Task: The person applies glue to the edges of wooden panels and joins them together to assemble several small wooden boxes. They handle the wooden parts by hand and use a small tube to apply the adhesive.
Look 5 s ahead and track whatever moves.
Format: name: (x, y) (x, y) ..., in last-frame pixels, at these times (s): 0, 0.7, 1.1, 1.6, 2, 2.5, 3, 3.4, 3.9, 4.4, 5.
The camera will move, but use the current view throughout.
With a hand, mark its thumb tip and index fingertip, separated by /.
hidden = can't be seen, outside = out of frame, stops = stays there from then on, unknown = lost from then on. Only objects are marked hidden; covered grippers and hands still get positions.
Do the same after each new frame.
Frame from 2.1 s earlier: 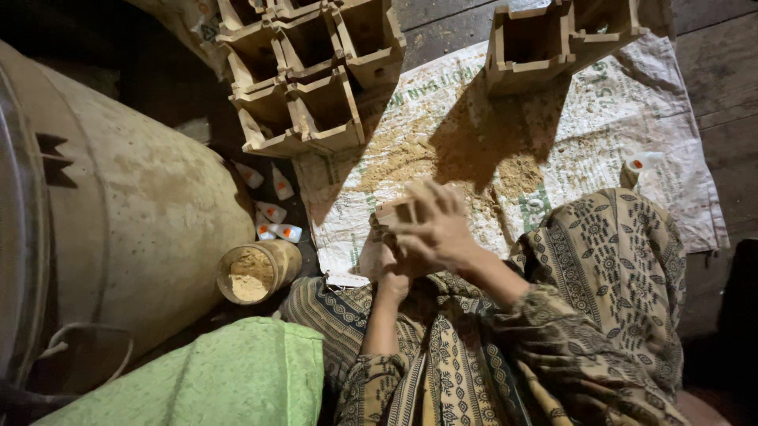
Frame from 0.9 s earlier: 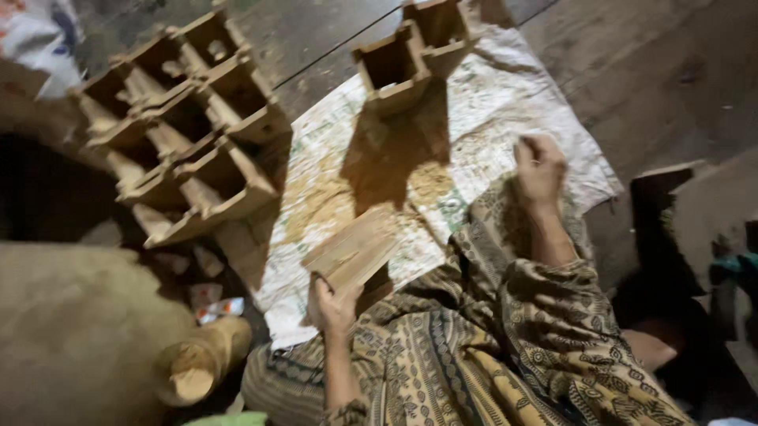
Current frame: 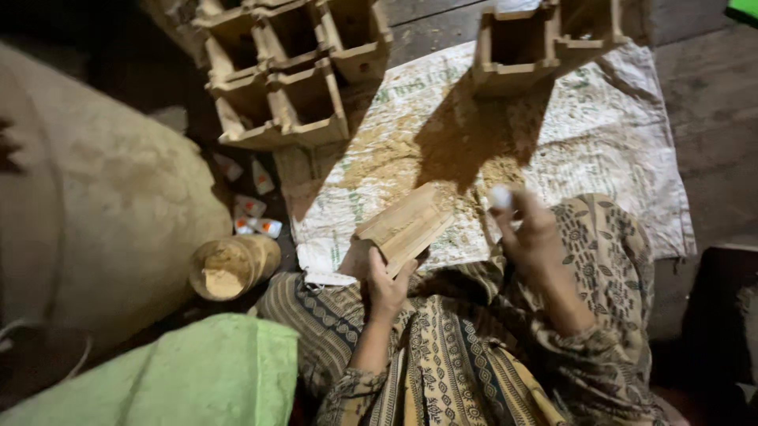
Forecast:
small wooden box: (405, 228) (396, 222) (398, 220) (400, 220) (400, 221) (392, 221) (393, 224) (389, 229) (393, 228) stops
small white glue bottle: (501, 199) (372, 250) (369, 247) (362, 249) (364, 248) (372, 242) (385, 234) (397, 226) (415, 216) (428, 208) (456, 200)
left hand: (422, 259)/(387, 244) (398, 255)/(383, 249) (403, 260)/(390, 253) (403, 261)/(388, 255) (402, 261)/(389, 256) (398, 257)/(387, 251) (407, 258)/(388, 253) (411, 257)/(389, 251) (413, 256)/(388, 250) (410, 257)/(388, 249) (412, 262)/(374, 249)
right hand: (494, 205)/(506, 197) (392, 258)/(386, 246) (393, 253)/(384, 244) (379, 256)/(372, 247) (381, 255)/(374, 247) (393, 250)/(386, 242) (400, 241)/(397, 233) (410, 234)/(410, 227) (425, 222)/(425, 216) (435, 215)/(437, 210) (460, 206)/(461, 202)

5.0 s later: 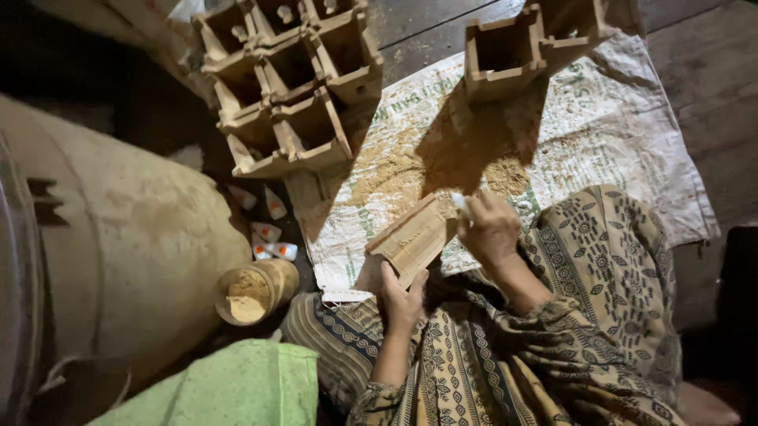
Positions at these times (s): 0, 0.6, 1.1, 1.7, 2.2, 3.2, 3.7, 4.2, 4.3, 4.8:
small wooden box: (409, 240) (385, 200) (371, 210) (371, 230) (375, 225) (392, 226) stops
small white glue bottle: (462, 206) (647, 164) (639, 170) (625, 164) stops
left hand: (426, 270)/(388, 260) (403, 242)/(394, 219) (379, 240)/(341, 236) (377, 259)/(347, 258) (385, 264)/(347, 253) (399, 266)/(374, 242) (393, 264)/(369, 242) (396, 261)/(376, 241) stops
right hand: (467, 211)/(468, 207) (643, 161)/(664, 159) (643, 166)/(664, 162) (587, 170)/(599, 159) (432, 203)/(439, 187) (447, 222)/(450, 219) (442, 226)/(446, 214) (437, 234)/(444, 213) (442, 234)/(445, 210) (434, 236)/(442, 217)

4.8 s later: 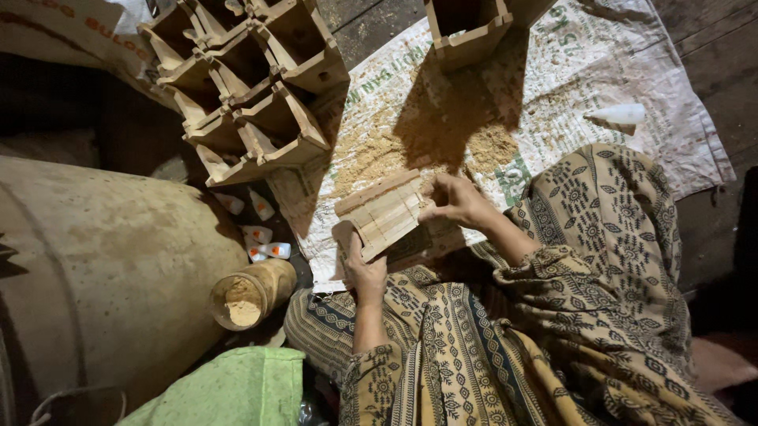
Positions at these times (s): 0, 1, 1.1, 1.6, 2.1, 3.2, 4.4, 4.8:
small wooden box: (383, 214) (381, 209) (383, 211) (386, 210) (383, 213) (363, 185) (372, 176) (378, 177)
left hand: (388, 246)/(369, 231) (388, 249)/(361, 226) (388, 251)/(360, 227) (390, 246)/(364, 226) (387, 246)/(359, 225) (366, 223)/(341, 200) (380, 213)/(354, 196) (385, 213)/(357, 198)
right hand: (424, 221)/(430, 200) (457, 176)/(459, 164) (474, 182)/(473, 166) (459, 184)/(463, 185) (413, 219)/(423, 189) (494, 167)/(497, 151) (372, 222)/(374, 197) (378, 219)/(379, 197)

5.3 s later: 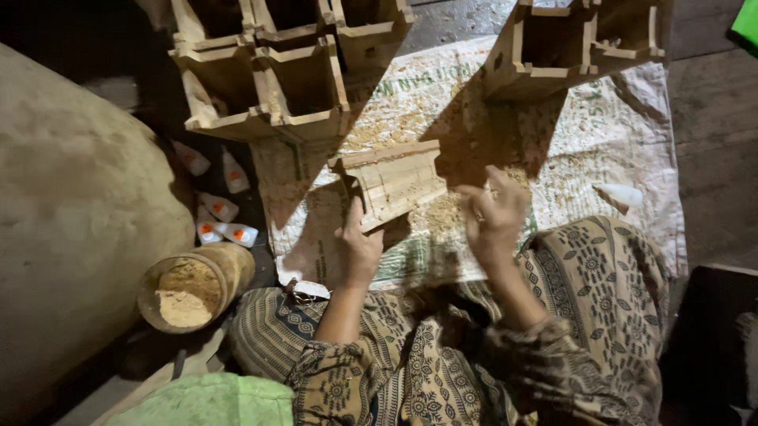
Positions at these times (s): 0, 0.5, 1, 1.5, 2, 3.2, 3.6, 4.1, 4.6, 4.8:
left hand: (385, 229)/(361, 200) (385, 230)/(360, 200) (379, 225)/(366, 206) (373, 224)/(372, 207) (379, 224)/(372, 208) (376, 222)/(366, 202) stops
right hand: (462, 200)/(462, 193) (514, 207)/(518, 203) (396, 213)/(389, 214) (391, 230)/(376, 226) (401, 227)/(378, 220) (444, 219)/(423, 219) (431, 211)/(446, 182) (414, 201)/(443, 165) (520, 196)/(522, 187) (508, 201)/(507, 195)

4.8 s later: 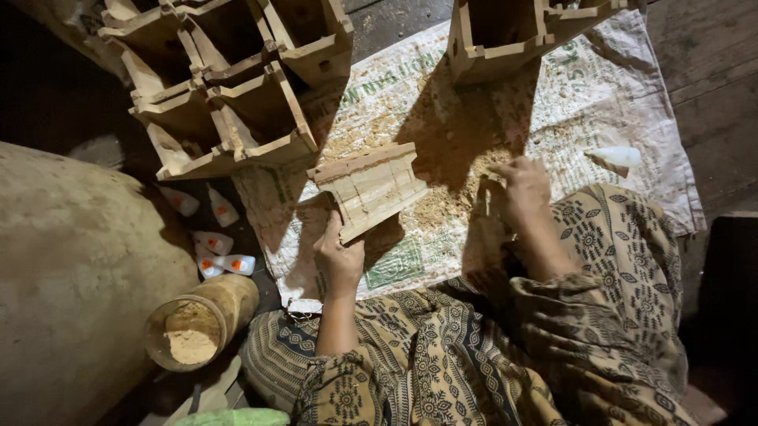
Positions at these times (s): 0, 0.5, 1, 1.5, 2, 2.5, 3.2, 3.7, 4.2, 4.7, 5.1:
right hand: (497, 183)/(494, 177) (436, 198)/(434, 193) (425, 190)/(428, 170) (417, 191)/(420, 166) (479, 163)/(479, 161) (427, 196)/(429, 186) (482, 173)/(484, 158) (482, 182)/(481, 185) (411, 202)/(420, 184) (409, 186)/(417, 168) (472, 161)/(477, 153)

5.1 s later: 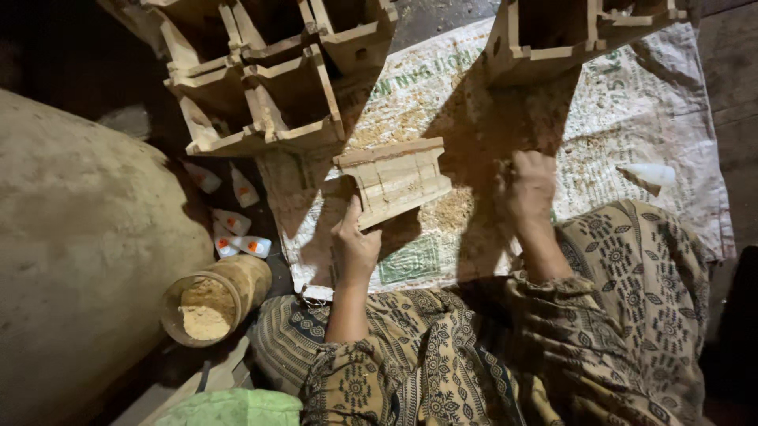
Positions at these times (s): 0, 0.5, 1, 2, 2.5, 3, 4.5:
right hand: (499, 164)/(505, 156) (462, 187)/(465, 186) (424, 189)/(440, 167) (513, 195)/(517, 195) (393, 229)/(378, 219) (388, 236)/(371, 226) (422, 218)/(390, 211)

